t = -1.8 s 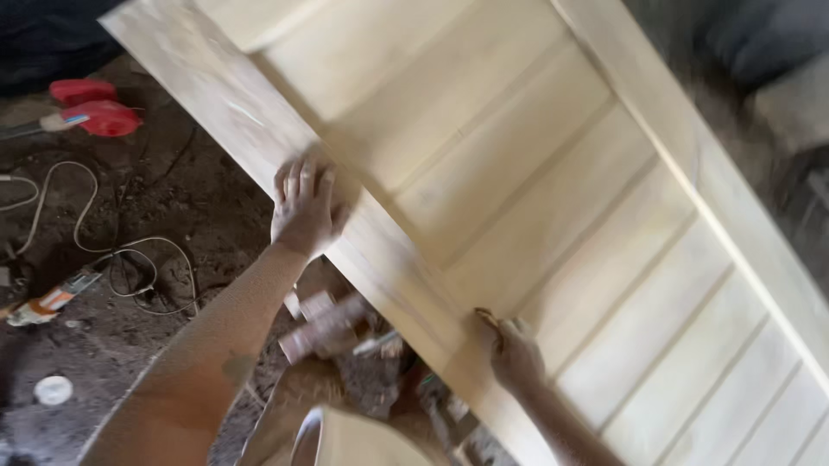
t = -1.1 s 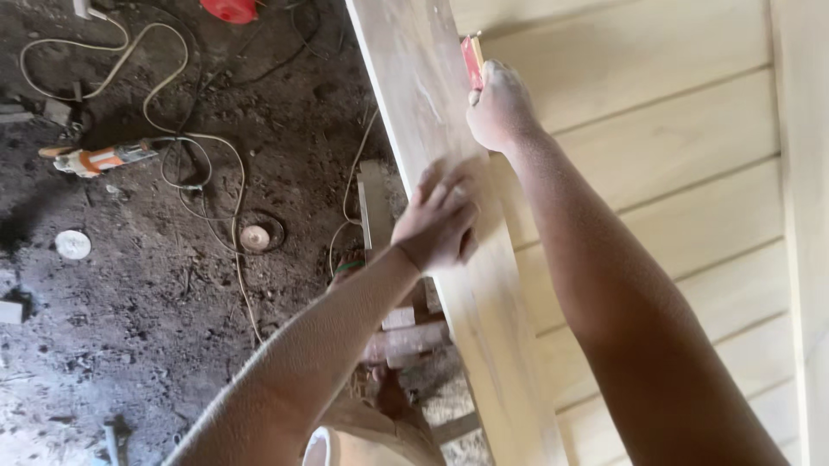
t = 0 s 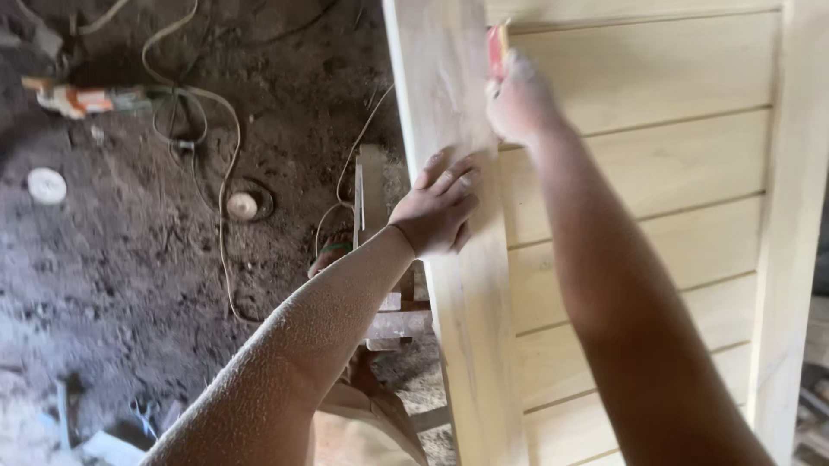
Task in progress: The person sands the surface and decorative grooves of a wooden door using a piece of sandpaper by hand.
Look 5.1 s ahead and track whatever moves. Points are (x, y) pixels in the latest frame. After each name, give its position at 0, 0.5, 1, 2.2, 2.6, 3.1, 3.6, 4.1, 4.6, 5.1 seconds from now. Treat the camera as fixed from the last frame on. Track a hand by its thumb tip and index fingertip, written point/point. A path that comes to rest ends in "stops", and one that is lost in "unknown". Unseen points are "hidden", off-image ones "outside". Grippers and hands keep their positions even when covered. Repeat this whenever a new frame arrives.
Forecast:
folded piece of sandpaper: (499, 50) (506, 411) outside outside outside outside outside outside outside outside
left hand: (468, 227)/(471, 198) (471, 244)/(473, 228) outside outside outside outside outside stops
right hand: (487, 69)/(490, 57) (511, 434)/(507, 421) outside outside outside outside outside outside outside outside

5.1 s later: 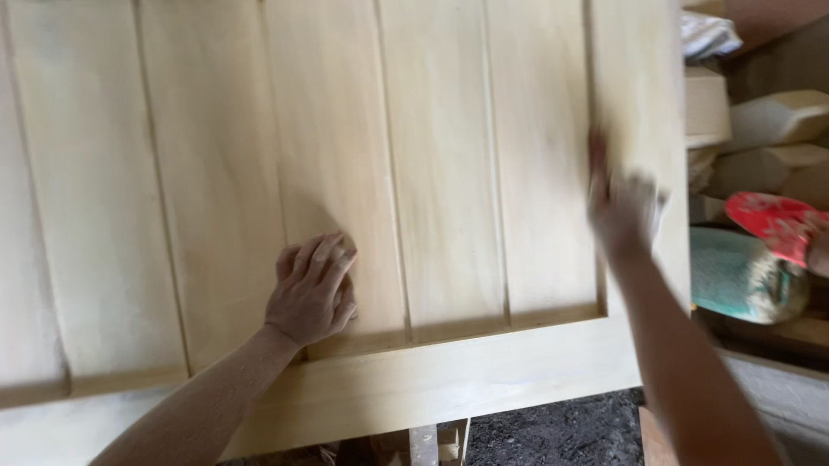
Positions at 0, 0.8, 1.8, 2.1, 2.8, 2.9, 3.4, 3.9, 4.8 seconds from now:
folded piece of sandpaper: (598, 155) (605, 80) (569, 231) (562, 243) outside outside (547, 248) outside (523, 75)
left hand: (350, 284)/(351, 252) (354, 276)/(353, 245) (587, 247)/(570, 258) (576, 254)/(560, 264) (557, 14)/(544, 26) (546, 15)/(535, 25) (553, 268)/(552, 272) (534, 25)/(527, 15) (532, 109)/(527, 102)
right hand: (602, 166)/(607, 202) (605, 99)/(620, 103) (572, 288)/(578, 275) (645, 184)/(649, 152) (587, 39)/outside (584, 42)/(596, 1) (558, 47)/outside (562, 53)/outside (554, 51)/(564, 3)

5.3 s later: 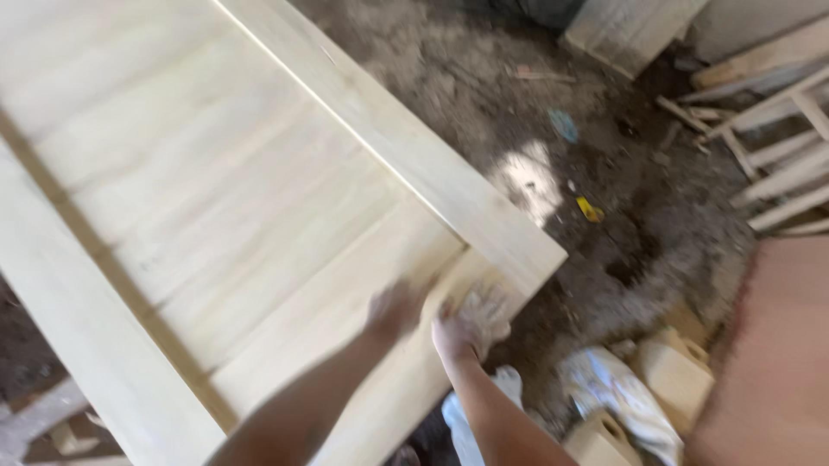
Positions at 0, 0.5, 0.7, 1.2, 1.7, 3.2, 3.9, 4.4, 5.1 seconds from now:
folded piece of sandpaper: (426, 283) (291, 418) (392, 325) (424, 279) (455, 261) (341, 382) (472, 251) (380, 343) (473, 249)
left hand: (417, 303)/(435, 274) (292, 428)/(296, 409) (379, 345)/(380, 341) (372, 376)/(395, 358) (448, 296)/(447, 273) (337, 392)/(344, 385) (469, 279)/(469, 271) (376, 359)/(375, 356) (463, 277)/(466, 267)
right hand: (445, 298)/(482, 283) (445, 298)/(481, 279) (449, 303)/(484, 284) (446, 299)/(482, 283) (445, 302)/(483, 287) (465, 293)/(494, 275) (484, 196)/(501, 179) (476, 206)/(502, 185) (483, 192)/(498, 184)

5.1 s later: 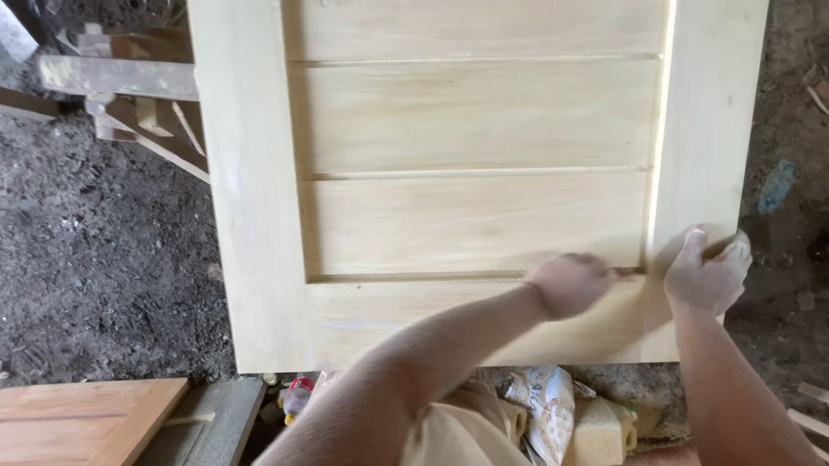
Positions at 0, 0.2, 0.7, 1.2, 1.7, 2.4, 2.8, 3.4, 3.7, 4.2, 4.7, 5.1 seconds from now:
folded piece of sandpaper: (623, 273) (452, 274) (607, 276) (434, 268) (541, 178) (549, 177) (544, 176) (552, 177) (622, 174) (632, 173) (630, 168) (546, 173)
left hand: (586, 286)/(595, 277) (433, 289)/(461, 269) (558, 294)/(586, 280) (422, 271)/(422, 271) (530, 185)/(527, 186) (539, 180)/(556, 174) (538, 179)/(545, 180) (544, 177)/(549, 179) (594, 179)/(597, 180) (599, 179)/(599, 182) (621, 181)/(621, 170) (543, 182)/(541, 182)
right hand: (699, 235)/(719, 239) (695, 224)/(740, 226) (691, 233)/(736, 238) (682, 230)/(718, 236) (665, 229)/(715, 238) (665, 229)/(712, 240) (667, 228)/(704, 238) (666, 228)/(712, 237) (666, 230)/(704, 238) (663, 230)/(703, 242) (661, 231)/(693, 242) (656, 230)/(692, 238)

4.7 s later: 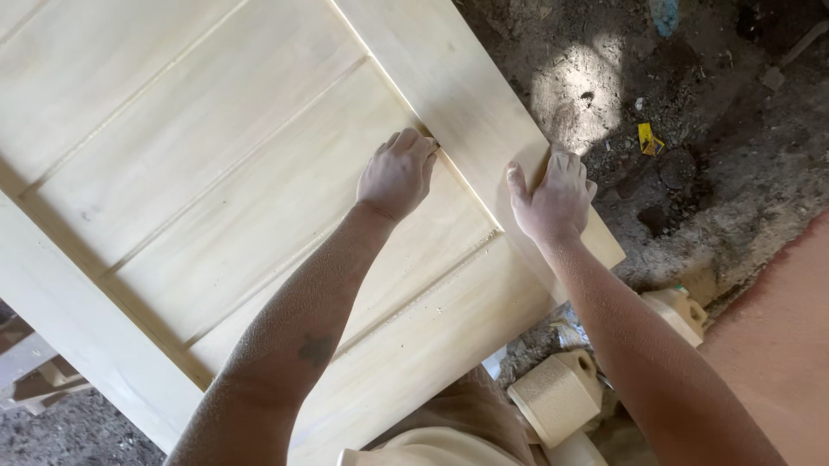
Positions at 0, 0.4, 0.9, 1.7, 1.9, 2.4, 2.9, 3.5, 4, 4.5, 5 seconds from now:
folded piece of sandpaper: (431, 145) (368, 198) (340, 217) (405, 169) (276, 271) (445, 144) (299, 258) (241, 299) (442, 139) (264, 281) (263, 277)
left hand: (432, 162)/(427, 151) (371, 207)/(369, 208) (347, 220)/(348, 215) (394, 190)/(399, 183) (277, 277)/(284, 261) (427, 166)/(429, 162) (303, 261)/(306, 257) (250, 298)/(248, 293) (429, 160)/(434, 157) (275, 279)/(272, 274) (277, 287)/(275, 265)
right hand: (513, 166)/(557, 150) (507, 170)/(552, 149) (515, 157)/(560, 135) (529, 153)/(570, 132) (531, 156)/(570, 132) (532, 162)/(570, 142) (531, 157)/(577, 135) (529, 159)/(571, 136) (533, 157)/(561, 149) (539, 153)/(571, 141) (510, 153)/(549, 118)

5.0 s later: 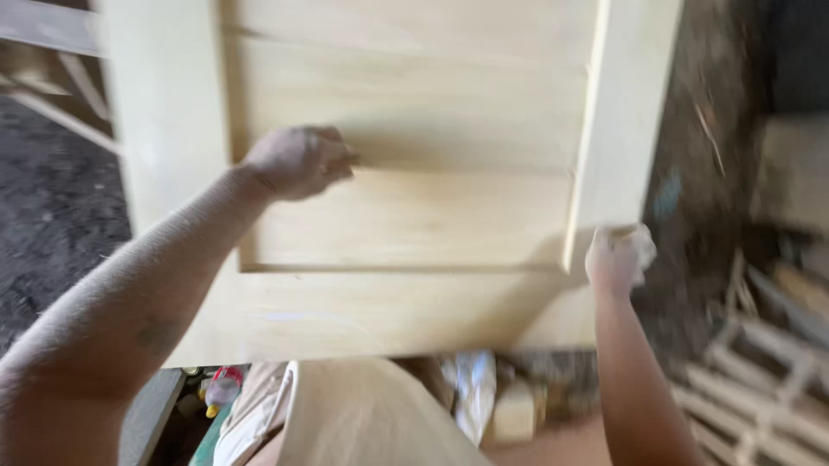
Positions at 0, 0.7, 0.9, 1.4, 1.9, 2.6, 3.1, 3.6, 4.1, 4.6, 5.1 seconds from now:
folded piece of sandpaper: (350, 159) (308, 158) (358, 158) (381, 160) (263, 153) (244, 152) (461, 167) (405, 160) (260, 157) (378, 161) (483, 162)
left hand: (359, 177)/(364, 157) (201, 149)/(149, 115) (203, 148)/(152, 114) (211, 149)/(158, 114) (207, 149)/(156, 112) (209, 154)/(154, 118) (211, 156)/(156, 121) (207, 159)/(155, 124) (215, 159)/(160, 123) (219, 157)/(167, 120) (221, 155)/(167, 119)
right hand: (593, 220)/(633, 218) (334, 163)/(324, 153) (372, 165)/(359, 152) (391, 168)/(376, 153) (315, 163)/(296, 146) (285, 162)/(269, 150) (477, 170)/(463, 159) (428, 168)/(414, 153) (298, 166)/(284, 155) (404, 173)/(386, 160) (496, 168)/(486, 153)

